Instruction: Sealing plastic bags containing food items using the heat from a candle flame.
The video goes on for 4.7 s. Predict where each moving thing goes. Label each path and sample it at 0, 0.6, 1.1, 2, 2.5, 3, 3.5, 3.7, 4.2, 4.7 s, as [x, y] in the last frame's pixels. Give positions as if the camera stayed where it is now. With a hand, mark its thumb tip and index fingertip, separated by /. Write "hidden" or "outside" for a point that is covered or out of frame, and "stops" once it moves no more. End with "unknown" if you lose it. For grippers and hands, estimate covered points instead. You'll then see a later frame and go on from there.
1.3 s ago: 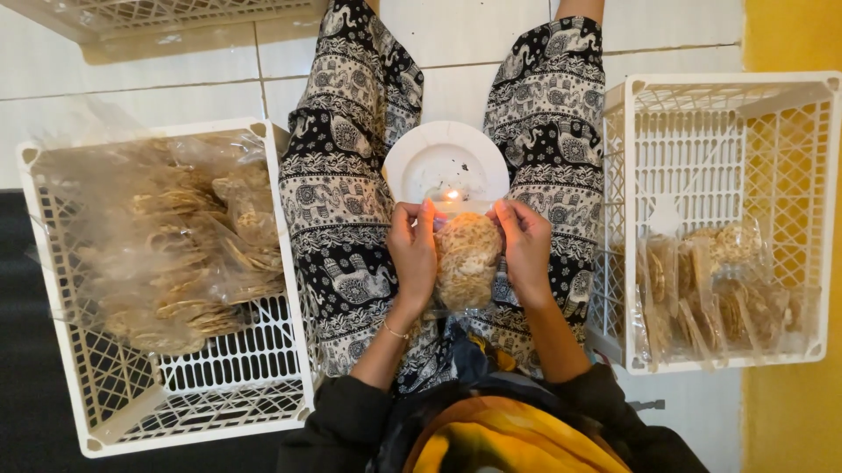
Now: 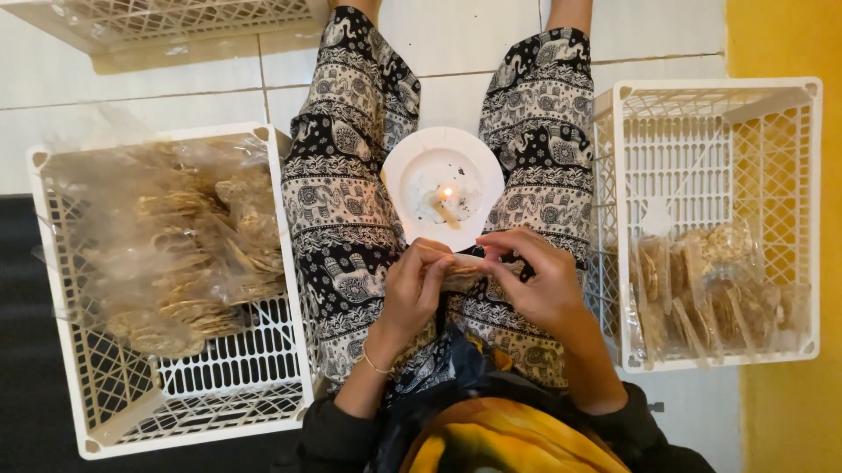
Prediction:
clear plastic bag of crackers: [464, 272] [466, 271] [456, 260] [459, 255] [461, 254] [467, 256] [465, 256] [462, 256] [460, 258] [468, 258]
left hand: [449, 258]/[450, 266] [447, 253]/[451, 262] [420, 222]/[427, 235] [415, 197]/[425, 212] [420, 194]/[427, 211] [425, 198]/[432, 214] [422, 197]/[430, 213] [417, 196]/[425, 212] [426, 209]/[432, 224] [449, 229]/[453, 243]
right hand: [484, 266]/[478, 243] [476, 264]/[470, 235] [490, 226]/[476, 233] [483, 197]/[470, 209] [487, 197]/[476, 208] [494, 198]/[481, 210] [491, 197]/[478, 208] [487, 197]/[474, 207] [494, 218]/[480, 223] [494, 251]/[493, 229]

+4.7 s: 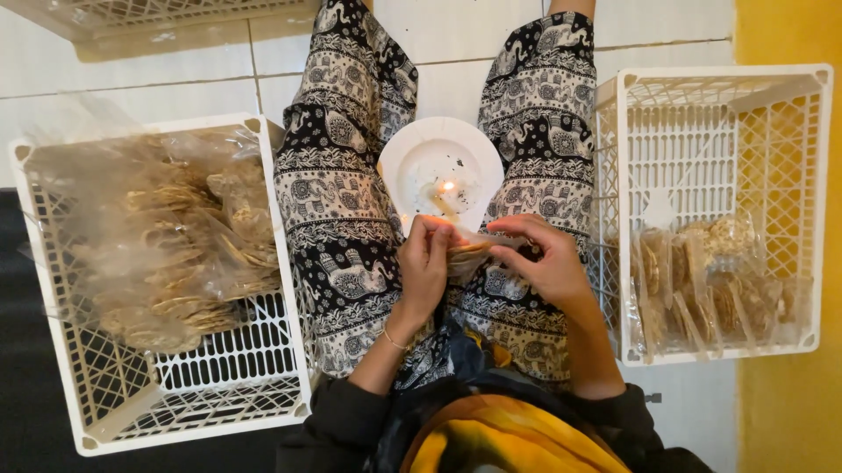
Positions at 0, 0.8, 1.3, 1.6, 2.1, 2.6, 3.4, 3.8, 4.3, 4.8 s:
left hand: [445, 225]/[450, 240] [480, 250]/[480, 257] [452, 241]/[455, 253] [433, 226]/[441, 239] [426, 219]/[433, 225] [465, 243]/[454, 240] [462, 234]/[453, 240] [464, 234]/[455, 242] [473, 236]/[461, 242] [458, 236]/[454, 241]
right hand: [492, 248]/[491, 225] [482, 255]/[475, 241] [490, 258]/[491, 215] [497, 241]/[485, 242] [487, 213]/[476, 223] [480, 200]/[470, 209] [478, 193]/[467, 202] [480, 194]/[471, 203] [491, 196]/[480, 206] [486, 198]/[476, 210]

